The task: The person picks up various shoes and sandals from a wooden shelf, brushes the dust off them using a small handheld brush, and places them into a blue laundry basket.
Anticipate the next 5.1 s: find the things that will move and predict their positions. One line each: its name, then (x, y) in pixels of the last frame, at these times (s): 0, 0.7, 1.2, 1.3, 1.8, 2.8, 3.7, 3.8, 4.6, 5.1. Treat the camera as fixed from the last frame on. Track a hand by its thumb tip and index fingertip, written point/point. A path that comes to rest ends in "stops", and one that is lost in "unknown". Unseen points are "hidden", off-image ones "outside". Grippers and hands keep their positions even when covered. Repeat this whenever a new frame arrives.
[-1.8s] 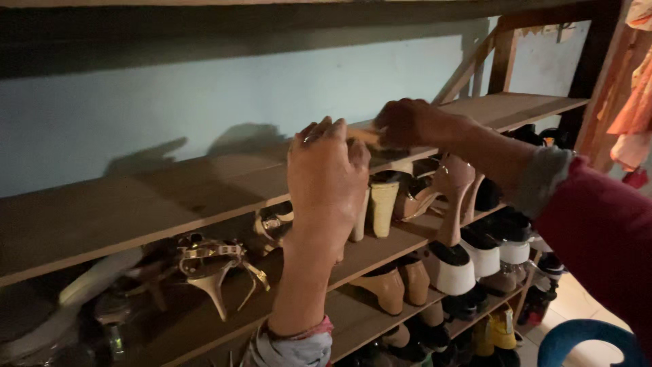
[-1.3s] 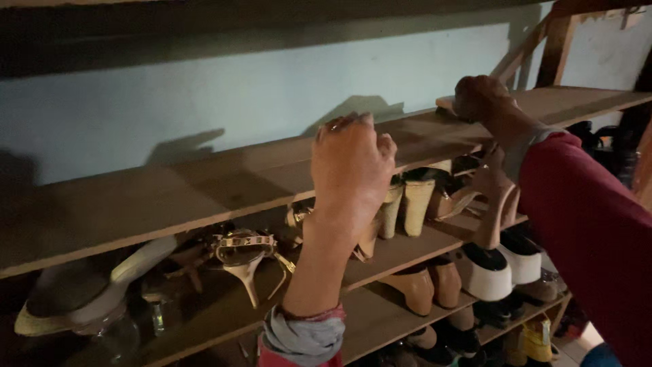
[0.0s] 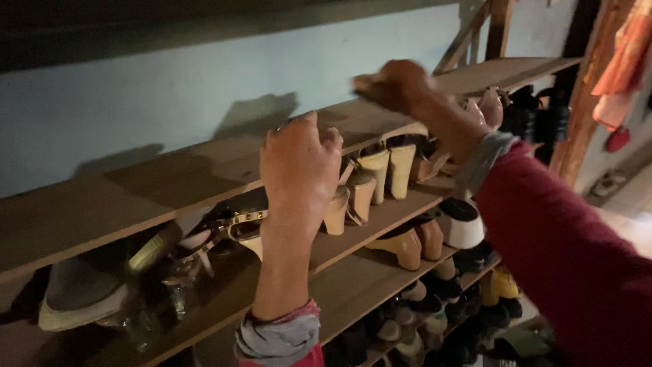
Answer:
small wooden hand brush: (373, 90) (385, 102) (364, 97) (364, 106) (373, 104) (362, 95) (345, 106) (336, 116) (391, 115) outside
left hand: (333, 132)/(317, 131) (309, 146)/(291, 129) (317, 151)/(297, 134) (320, 140)/(299, 123) (327, 134)/(299, 120) (265, 172)/(242, 142) (276, 151)/(246, 131) (290, 149)/(262, 136) (378, 130)/(354, 143) (302, 150)/(269, 177)
right hand: (356, 95)/(378, 100) (379, 107)/(391, 107) (337, 92)/(369, 109) (340, 109)/(370, 111) (357, 94)/(371, 96) (350, 90)/(371, 88) (339, 112)/(353, 98) (321, 122)/(344, 115) (372, 116)/(400, 119) (98, 333)/(109, 293)

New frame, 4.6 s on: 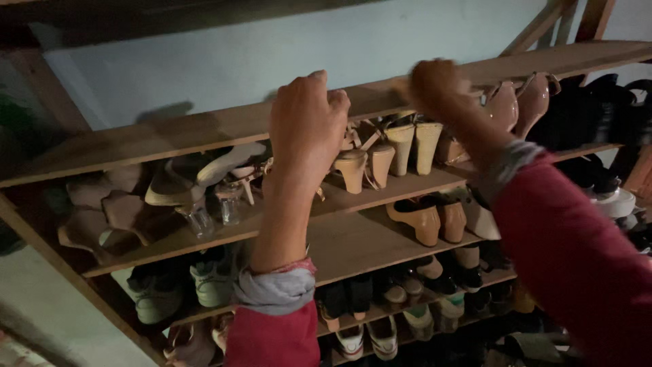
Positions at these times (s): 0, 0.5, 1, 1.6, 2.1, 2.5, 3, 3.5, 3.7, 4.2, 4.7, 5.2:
small wooden hand brush: (410, 92) (132, 203) (131, 161) (60, 166) (3, 169) (339, 78) (264, 93) (124, 110) (115, 114) (88, 125) (54, 138) (46, 156)
left hand: (340, 94)/(328, 103) (274, 99)/(255, 113) (236, 105)/(223, 94) (112, 122)/(112, 138) (9, 142)/(11, 156) (64, 117)/(58, 132) (81, 124)/(81, 131) outside outside outside outside outside
right hand: (391, 91)/(419, 97) (171, 190)/(180, 176) (176, 135)/(169, 122) (193, 126)/(212, 127) (65, 158)/(63, 138) (323, 76)/(358, 73) (252, 88)/(279, 88) (117, 115)/(145, 112) (57, 125)/(86, 122) (60, 121)/(77, 117) (41, 138)/(54, 133) (47, 151)/(44, 139)

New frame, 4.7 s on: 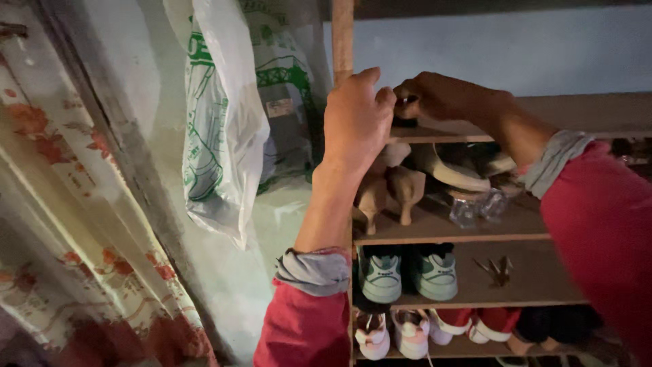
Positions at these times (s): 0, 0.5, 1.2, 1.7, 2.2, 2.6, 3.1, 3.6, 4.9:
small wooden hand brush: (404, 112) (425, 126) (447, 106) (549, 88) (479, 102) (429, 111) (419, 96) (403, 94) hidden
left hand: (384, 88)/(376, 87) (398, 90)/(389, 97) (432, 100)/(415, 97) (469, 110)/(453, 99) (484, 110)/(463, 97) (438, 84)/(417, 63) (421, 87)/(402, 92) (418, 78)/(400, 68) (437, 102)/(419, 107)
right hand: (400, 111)/(399, 107) (442, 122)/(422, 111) (459, 112)/(458, 107) (538, 97)/(538, 76) (440, 149)/(451, 129) (418, 105)/(444, 120) (412, 108)/(410, 103) (401, 89)/(397, 80) (421, 115)/(417, 110)

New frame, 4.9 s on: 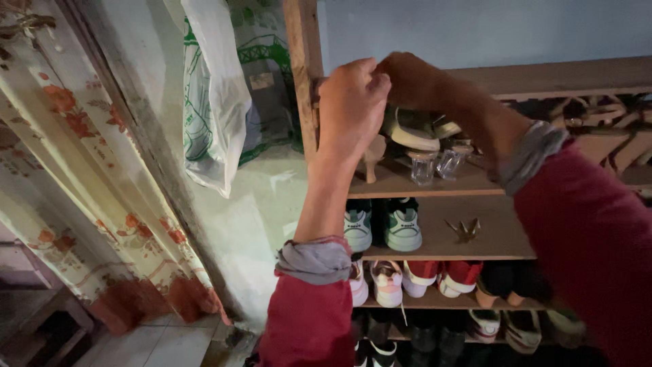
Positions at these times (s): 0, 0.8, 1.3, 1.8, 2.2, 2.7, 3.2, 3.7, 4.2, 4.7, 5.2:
small wooden hand brush: hidden (429, 55) (371, 63) (358, 79) (358, 77) (379, 88) (478, 83) (468, 81) (417, 69) (651, 50) (627, 82)
left hand: (379, 75)/(366, 79) (354, 54)/(345, 37) (344, 65)/(340, 47) (329, 55)/(324, 39) (333, 52)/(325, 35) (352, 46)/(345, 29) (417, 41)/(411, 25) (442, 52)/(436, 42) (460, 61)/(459, 55) (486, 65)/(478, 62) (522, 55)/(518, 40)
right hand: (385, 87)/(382, 82) (417, 55)/(449, 57) (374, 78)/(378, 69) (366, 75)/(360, 61) (366, 79)/(365, 73) (380, 88)/(373, 79) (478, 93)/(490, 87) (502, 63)/(534, 69) (470, 68)/(486, 66) (577, 60)/(596, 51) (606, 86)/(626, 74)

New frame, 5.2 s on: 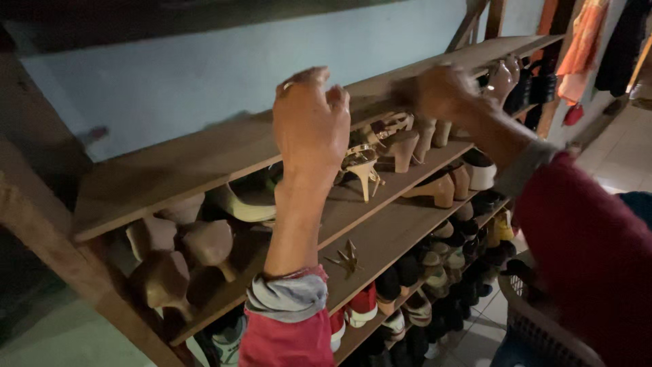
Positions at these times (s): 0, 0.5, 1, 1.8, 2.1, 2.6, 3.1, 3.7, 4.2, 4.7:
small wooden hand brush: (405, 94) (389, 95) (437, 58) (467, 58) (514, 41) (496, 38) (516, 26) (474, 57) (455, 46) (563, 27)
glossy nude stiletto shoe: (499, 82) (499, 82) (499, 82) (499, 82) (498, 127) (539, 154) hidden hidden hidden hidden
left hand: (336, 84)/(324, 68) (400, 75)/(384, 58) (476, 59)/(459, 50) (482, 43)/(476, 34) (495, 43)/(487, 37) (535, 73)/(521, 61) (537, 80)/(536, 56) (505, 44)/(500, 40) (506, 42)/(500, 36) (509, 39)/(504, 30)
right hand: (394, 100)/(402, 88) (389, 105)/(389, 95) (450, 63)/(450, 53) (466, 62)/(468, 55) (508, 42)/(505, 38) (506, 40)/(503, 29) (530, 27)/(525, 15) (488, 61)/(494, 59) (472, 41)/(460, 44) (552, 31)/(560, 29)

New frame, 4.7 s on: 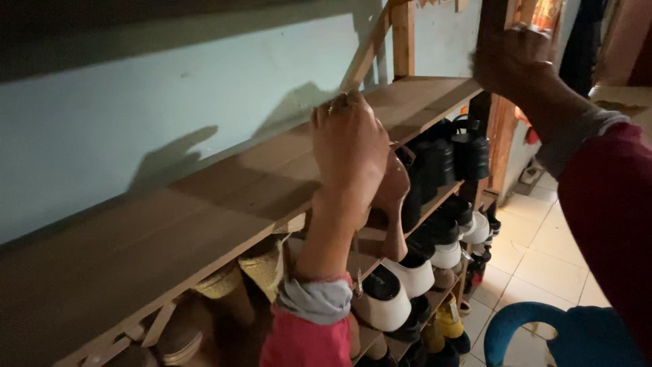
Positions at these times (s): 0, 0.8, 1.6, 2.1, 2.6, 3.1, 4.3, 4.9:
small wooden hand brush: (486, 63) (372, 88) (457, 79) (464, 69) (452, 86) (462, 88) (530, 130) outside
left hand: (363, 112)/(354, 92) (378, 130)/(367, 120) (378, 123)/(357, 94) (375, 121)/(351, 87) (372, 125)/(351, 96) (367, 126)/(351, 117) (372, 104)/(367, 82) (593, 364)/(587, 331)
right hand: (469, 69)/(483, 65) (365, 88)/(384, 94) (444, 77)/(464, 73) (459, 64)/(478, 65) (457, 88)/(437, 82) (466, 94)/(455, 92) (530, 124)/(530, 118) outside

